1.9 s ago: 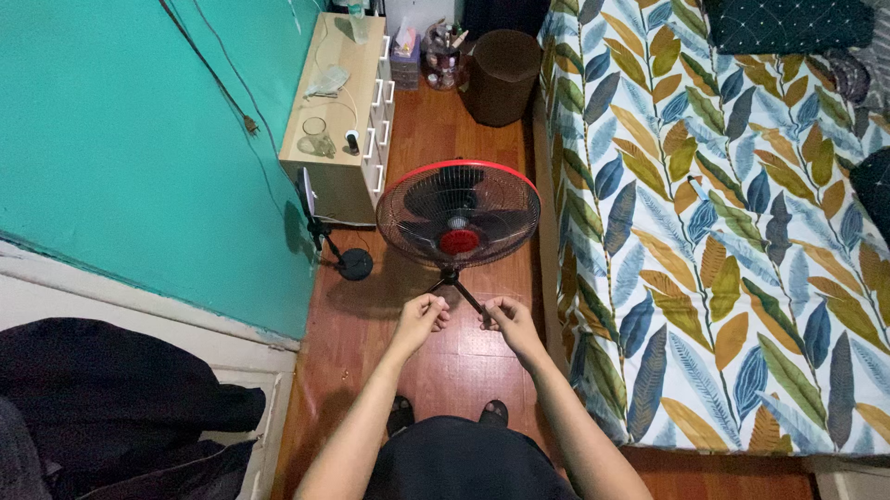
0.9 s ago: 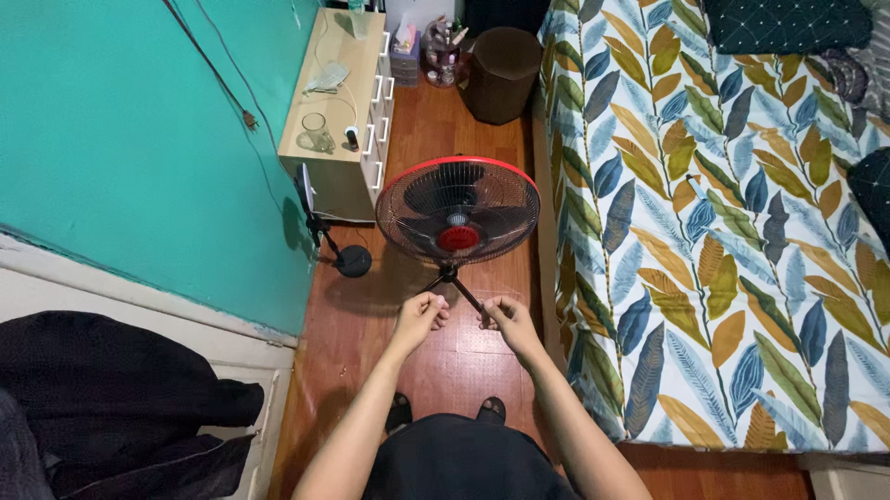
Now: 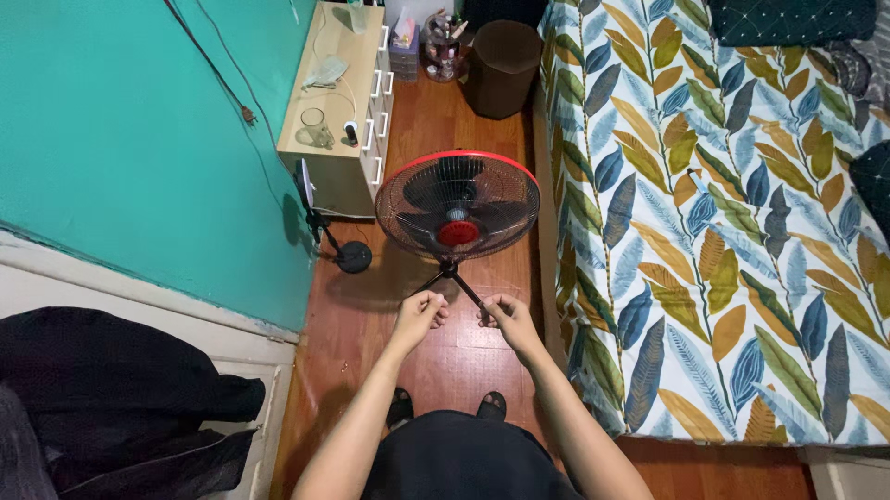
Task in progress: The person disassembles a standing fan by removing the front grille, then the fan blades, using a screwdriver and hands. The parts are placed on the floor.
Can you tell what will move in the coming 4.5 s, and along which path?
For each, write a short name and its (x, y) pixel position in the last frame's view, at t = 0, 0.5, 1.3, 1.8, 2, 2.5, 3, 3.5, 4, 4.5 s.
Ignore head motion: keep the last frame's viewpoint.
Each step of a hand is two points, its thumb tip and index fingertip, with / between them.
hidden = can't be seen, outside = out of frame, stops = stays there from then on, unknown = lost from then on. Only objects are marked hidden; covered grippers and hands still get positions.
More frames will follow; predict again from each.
left hand: (439, 297)/(444, 307) (438, 297)/(443, 308) (438, 299)/(443, 308) (437, 302)/(441, 312) (438, 303)/(441, 312) (441, 299)/(444, 309) (443, 307)/(442, 317) (513, 472)/(501, 476) outside outside
right hand: (487, 302)/(482, 308) (487, 302)/(482, 308) (486, 303)/(481, 309) (487, 305)/(482, 311) (493, 312)/(487, 316) (502, 315)/(496, 318) (497, 340)/(491, 343) outside outside outside

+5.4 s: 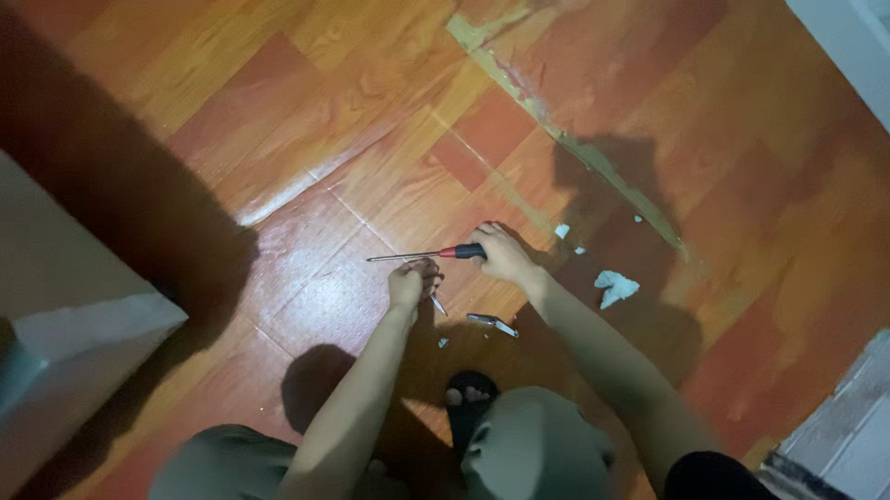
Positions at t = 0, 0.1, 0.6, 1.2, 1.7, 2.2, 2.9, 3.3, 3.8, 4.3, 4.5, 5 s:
screwdriver with red and black handle: (439, 253) (429, 249) (165, 391) outside outside outside outside outside outside outside outside outside
left hand: (422, 262)/(433, 266) (414, 251)/(424, 255) outside unknown
right hand: (475, 259)/(470, 244) (463, 259)/(460, 240) (249, 415)/(228, 379) outside outside unknown

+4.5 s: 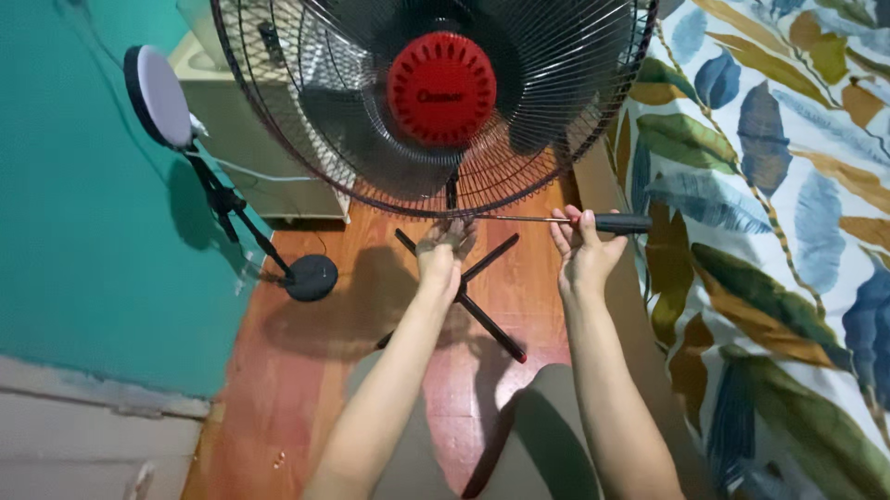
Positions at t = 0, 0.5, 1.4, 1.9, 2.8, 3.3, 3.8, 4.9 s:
screwdriver with red and black handle: (562, 221) (560, 215) (551, 212) (547, 208) stops
left hand: (456, 224)/(457, 216) (458, 227)/(460, 222) (456, 225)/(457, 225) (453, 223)/(457, 223) (409, 214)/(420, 210) (406, 214)/(418, 208) (407, 210)/(418, 204) (341, 190)/(356, 162)
right hand: (588, 214)/(613, 211) (575, 201)/(612, 201) (598, 199)/(622, 197) (595, 194)/(621, 193) (592, 192)/(618, 189) (600, 187)/(621, 180) (592, 195)/(626, 186) (594, 199)/(631, 188)

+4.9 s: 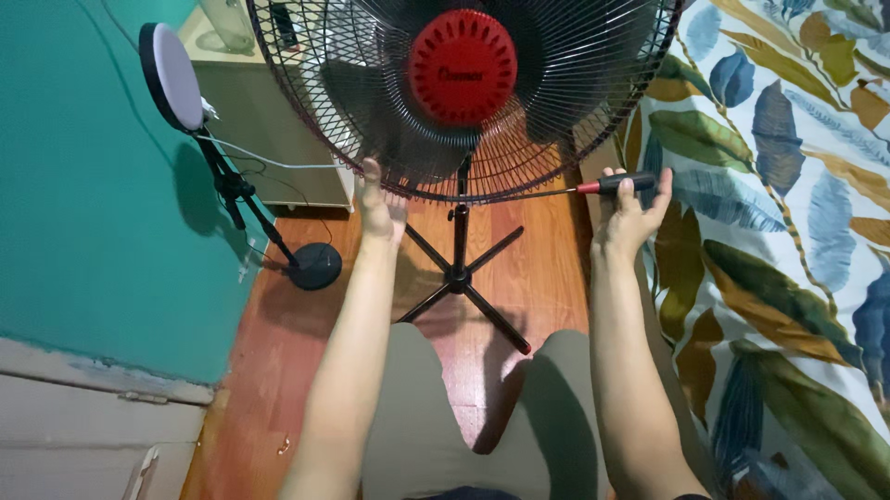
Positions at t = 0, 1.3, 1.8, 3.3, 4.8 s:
left hand: (367, 167)/(380, 138) (366, 161)/(381, 170) (368, 165)/(379, 137) (369, 166)/(387, 137) (346, 139)/(355, 105)
right hand: (625, 183)/(665, 172) (629, 170)/(644, 167) (630, 174)/(656, 169) (626, 172)/(650, 174) (627, 163)/(653, 162)

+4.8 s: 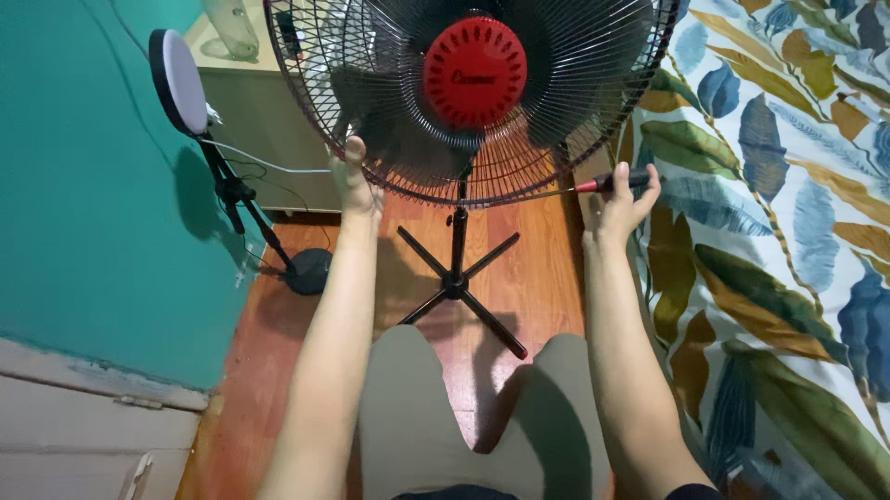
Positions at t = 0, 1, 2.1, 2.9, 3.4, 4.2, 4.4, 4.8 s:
left hand: (351, 143)/(359, 110) (357, 147)/(362, 113) (357, 140)/(366, 124) (351, 140)/(362, 118) (357, 138)/(365, 124) (358, 135)/(368, 130) (355, 133)/(365, 123) (356, 134)/(369, 117)
right hand: (623, 169)/(647, 168) (626, 171)/(650, 172) (625, 186)/(656, 180) (620, 178)/(646, 169) (611, 175)/(650, 173) (616, 180)/(650, 169) (617, 168)/(648, 168) (615, 179)/(648, 172)

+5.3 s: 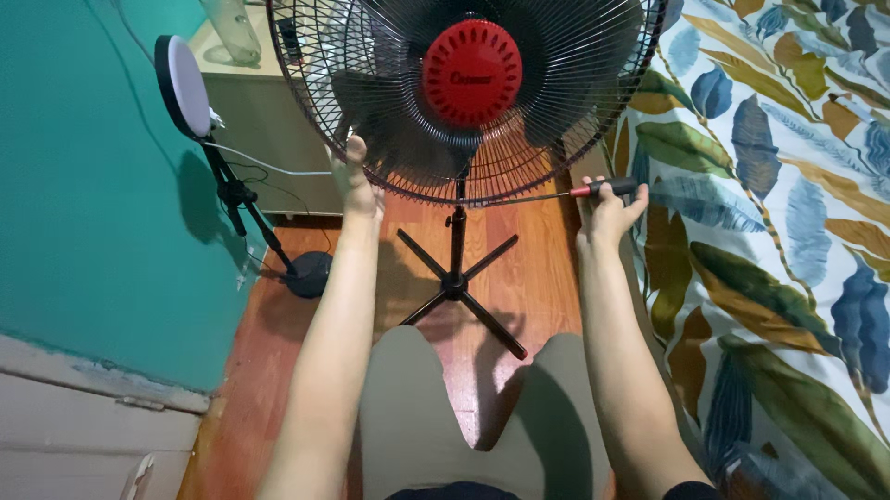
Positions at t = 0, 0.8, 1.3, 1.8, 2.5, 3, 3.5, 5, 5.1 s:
left hand: (358, 141)/(360, 120) (356, 137)/(361, 125) (357, 141)/(366, 132) (354, 139)/(364, 124) (359, 144)/(358, 121) (355, 145)/(361, 134) (354, 145)/(362, 123) (349, 140)/(343, 142) (352, 144)/(325, 126)
right hand: (608, 182)/(644, 182) (613, 177)/(632, 181) (618, 175)/(634, 178) (623, 181)/(636, 177) (612, 178)/(640, 178) (608, 175)/(640, 173) (613, 180)/(643, 175) (605, 114)/(606, 105) (598, 118)/(605, 109)

